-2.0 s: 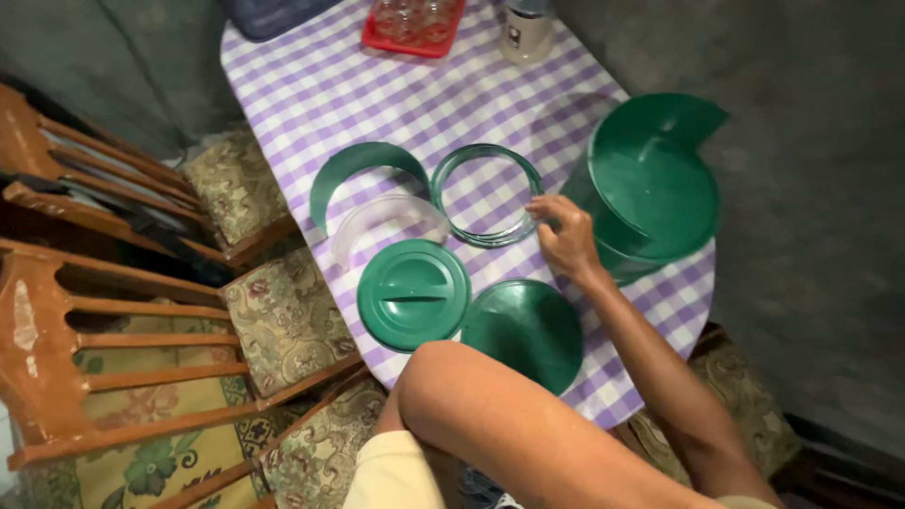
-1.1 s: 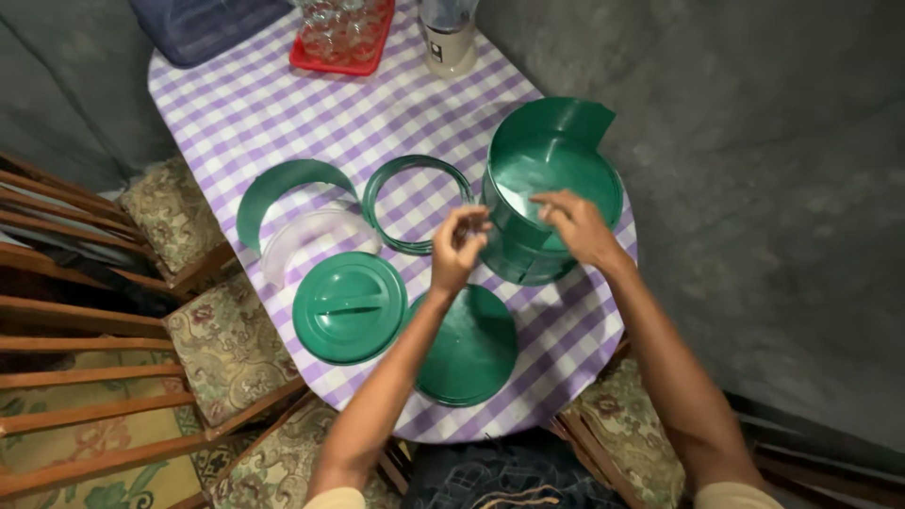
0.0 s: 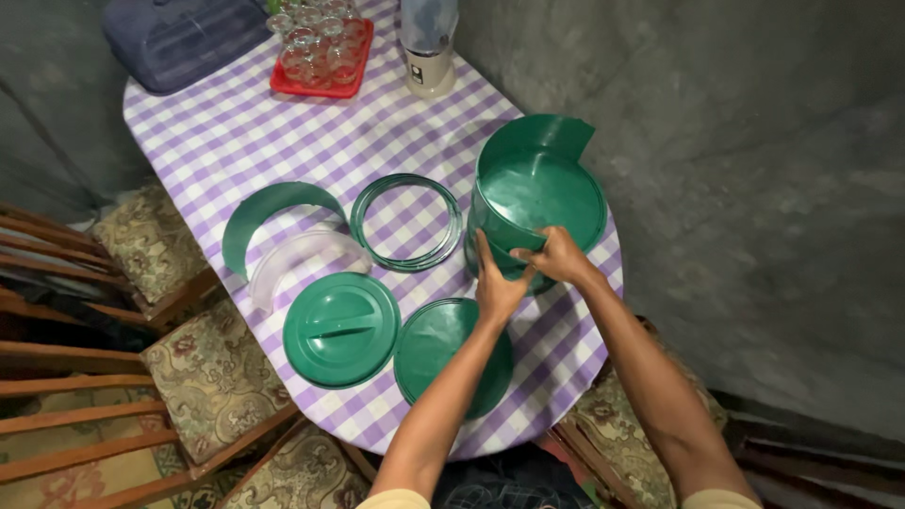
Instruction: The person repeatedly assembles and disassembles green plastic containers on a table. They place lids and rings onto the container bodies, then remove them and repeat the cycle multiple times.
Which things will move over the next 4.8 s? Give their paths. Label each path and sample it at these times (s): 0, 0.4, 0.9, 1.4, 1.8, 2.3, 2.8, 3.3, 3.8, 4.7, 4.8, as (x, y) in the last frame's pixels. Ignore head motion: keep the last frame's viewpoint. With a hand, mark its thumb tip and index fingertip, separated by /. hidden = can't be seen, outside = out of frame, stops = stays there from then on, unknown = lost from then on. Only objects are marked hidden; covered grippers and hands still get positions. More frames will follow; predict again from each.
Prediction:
green curved plastic panel: (484, 163) (482, 161) (479, 162) (483, 161) (479, 157) (478, 156) (483, 159) (487, 188) (497, 205) stops
green cylindrical container body: (529, 236) (529, 237) (526, 235) (528, 233) (524, 229) (526, 231) (529, 234) (536, 247) (547, 254) stops
left hand: (535, 267)/(475, 232) (537, 264)/(473, 230) (535, 262)/(470, 230) (540, 266)/(472, 230) (538, 266)/(472, 231) (535, 265)/(471, 228) (529, 268)/(473, 231) (503, 270)/(468, 234) (521, 271)/(486, 230) (529, 280)/(480, 230) (530, 281)/(480, 230)
right hand: (514, 254)/(518, 246) (513, 253)/(518, 247) (511, 250)/(519, 246) (511, 254)/(518, 243) (504, 258)/(512, 246) (496, 252)/(494, 243) (501, 255)/(517, 241) (542, 275)/(542, 256) (552, 268)/(563, 237) (515, 252)/(514, 219) (515, 252)/(514, 219)

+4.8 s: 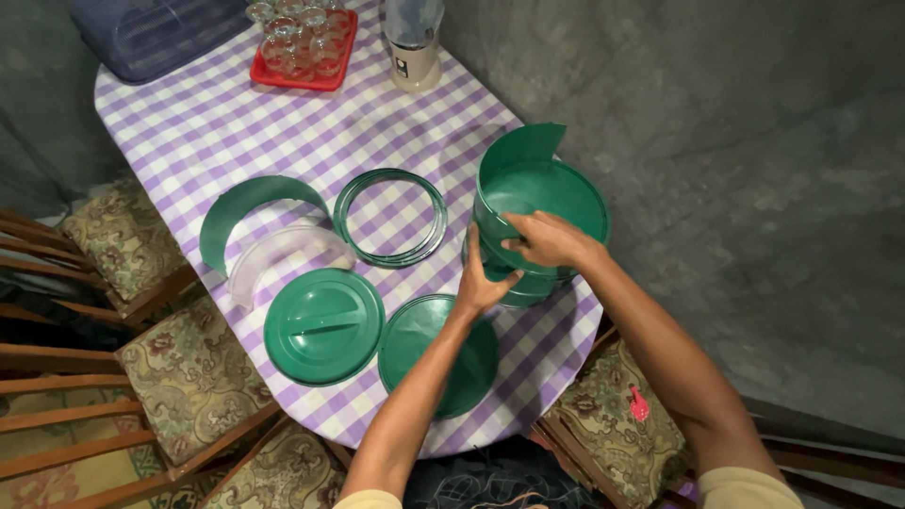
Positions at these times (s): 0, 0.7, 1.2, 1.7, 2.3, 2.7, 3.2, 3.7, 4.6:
green curved plastic panel: (481, 199) (484, 199) (478, 195) (475, 195) (473, 203) (481, 222) (509, 256) (511, 262) (514, 264)
left hand: (519, 275)/(470, 224) (533, 281)/(472, 225) (534, 273)/(471, 230) (530, 272)/(470, 232) (531, 276)/(471, 237) (490, 266)/(462, 227) (519, 278)/(478, 235) (523, 283)/(482, 239) (522, 280)/(484, 242)
right hand: (506, 246)/(504, 213) (507, 245)/(516, 235) (496, 245)/(507, 230) (496, 246)/(499, 231) (495, 241)/(498, 225) (531, 256)/(515, 239) (565, 275)/(544, 252) (513, 256)/(518, 239) (502, 261)/(514, 242)

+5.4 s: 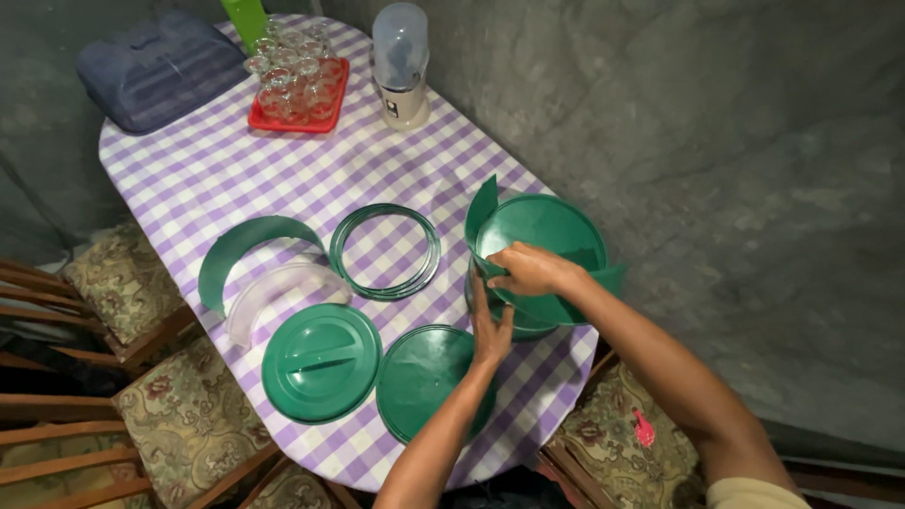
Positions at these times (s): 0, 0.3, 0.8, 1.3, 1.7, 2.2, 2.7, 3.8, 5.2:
green curved plastic panel: (502, 294) (511, 280) (521, 288) (542, 284) (569, 286) (571, 290) (574, 292) (573, 288) (316, 313)
green cylindrical container body: (529, 283) (530, 283) (532, 281) (531, 279) (542, 277) (544, 278) (546, 278) (546, 277) (556, 268)
left hand: (511, 303)/(475, 270) (512, 300)/(474, 270) (518, 304)/(477, 275) (514, 304)/(479, 282) (517, 291)/(482, 255) (518, 292)/(489, 254) (519, 289)/(492, 251) (516, 287)/(487, 254) (255, 344)/(254, 341)
right hand: (491, 284)/(492, 262) (493, 268)/(502, 248) (484, 256)/(495, 233) (496, 256)/(490, 229) (535, 277)/(522, 252) (502, 266)/(507, 246) (498, 263)/(506, 253) (501, 248)/(513, 237) (402, 318)/(393, 323)

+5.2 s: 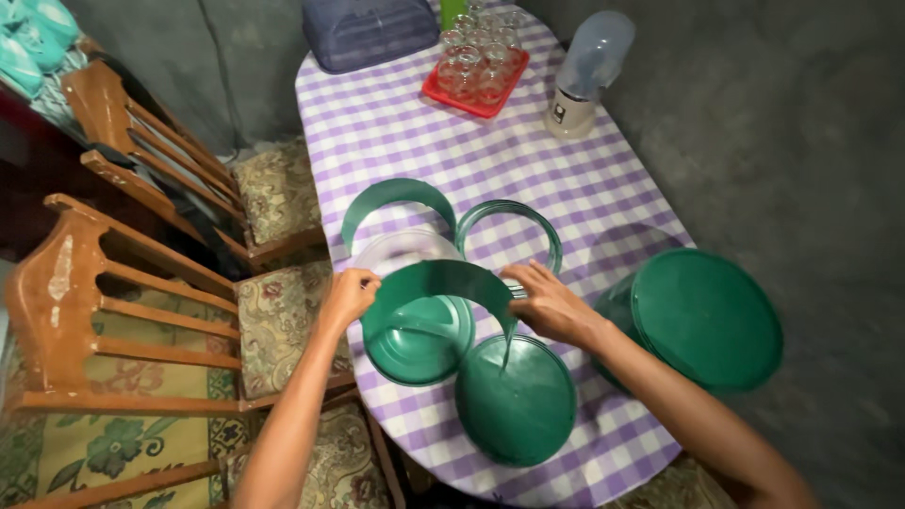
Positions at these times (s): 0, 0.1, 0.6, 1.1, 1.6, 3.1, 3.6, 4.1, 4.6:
green curved plastic panel: (440, 277) (430, 263) (404, 162) (404, 173) (399, 177) (390, 182) stops
stack of thin green rings: (508, 243) (508, 243) (508, 243) (508, 243) (508, 243) (508, 243) (508, 239) (541, 237) (533, 233)
left hand: (376, 282)/(375, 278) (358, 273)/(359, 269) (336, 206)/(335, 202) (341, 211)/(340, 208) (338, 211)/(336, 208) (350, 236)/(339, 226) (351, 224)/(340, 207) (427, 240)/(414, 215) (537, 270)/(539, 260)
right hand: (521, 315)/(511, 316) (515, 295)/(493, 287) (468, 220)/(469, 204) (467, 209)/(464, 197) (460, 212)/(458, 201) (448, 209)/(451, 212) (494, 274)/(489, 267) (524, 280)/(527, 259) (561, 285)/(564, 268)

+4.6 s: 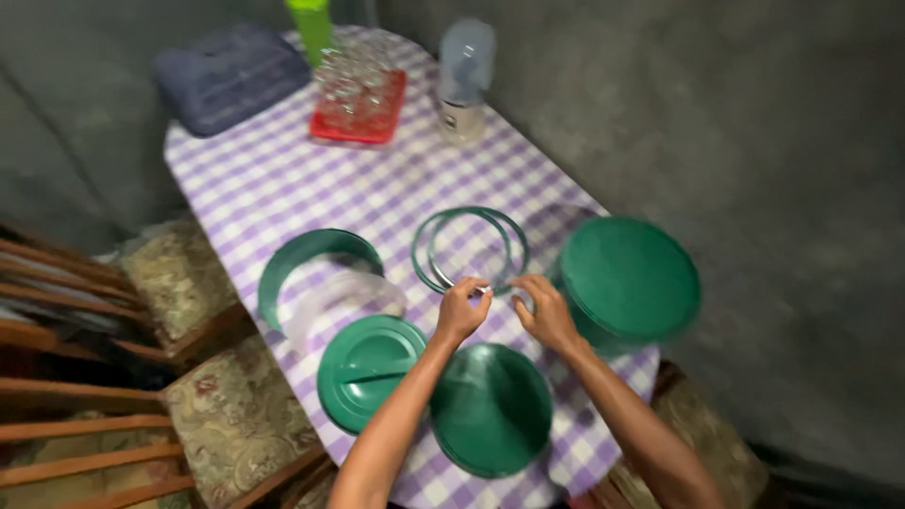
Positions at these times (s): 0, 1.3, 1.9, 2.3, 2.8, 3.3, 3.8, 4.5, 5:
flat round green plate: (631, 279) (631, 279) (629, 271) (634, 273) (636, 274) (635, 270) (644, 270) (591, 246) (470, 347)
left hand: (489, 293)/(488, 283) (556, 288)/(556, 272) (561, 312)/(553, 281) (566, 315)/(556, 281) (576, 310)/(556, 277) (579, 312)/(556, 278) (583, 309)/(556, 278) (497, 261)/(508, 255) (413, 377)/(405, 357)
right hand: (516, 302)/(513, 286) (579, 306)/(588, 298) (577, 311)/(585, 292) (579, 309)/(588, 300) (581, 304)/(589, 296) (582, 305)/(584, 288) (594, 287)/(594, 268) (613, 304)/(604, 292) (546, 335)/(554, 309)

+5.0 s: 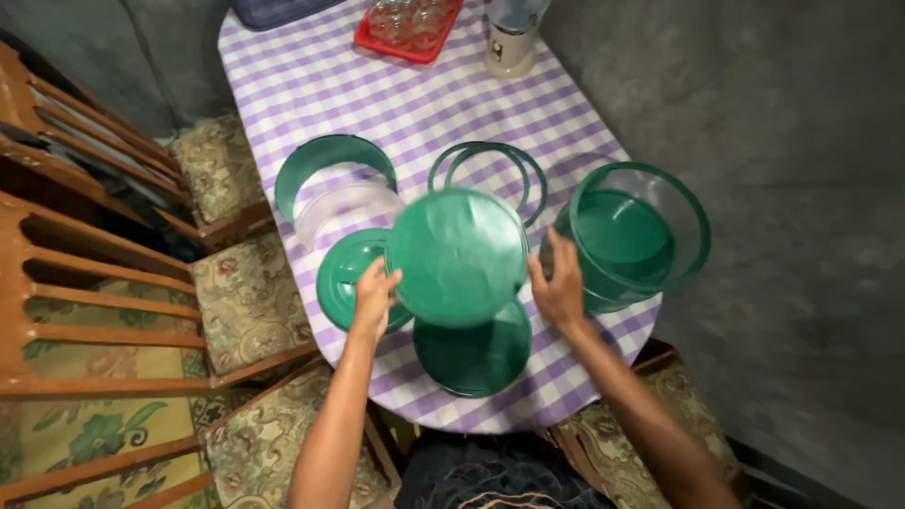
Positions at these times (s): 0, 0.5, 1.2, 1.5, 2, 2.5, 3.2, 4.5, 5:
flat round green plate: (457, 257) (488, 342) (477, 332) stops
green cylindrical container body: (625, 239) (625, 239) (625, 239) (625, 239) (625, 239) (625, 239) (615, 253) (601, 247) (594, 248)
left hand: (400, 276)/(397, 258) (437, 353)/(426, 339) (430, 344)/(418, 325) (430, 332)/(418, 314) (544, 285)/(542, 263) (583, 287)/(582, 257) (551, 279)/(548, 263) (566, 313)/(557, 301) (551, 269)/(520, 231)
right hand: (532, 260)/(546, 237) (546, 335)/(549, 318) (531, 328)/(539, 318) (532, 324)/(539, 312) (629, 289)/(640, 271) (628, 283)/(636, 274) (552, 228)/(566, 234) (557, 278)/(567, 276) (530, 262)/(546, 264)

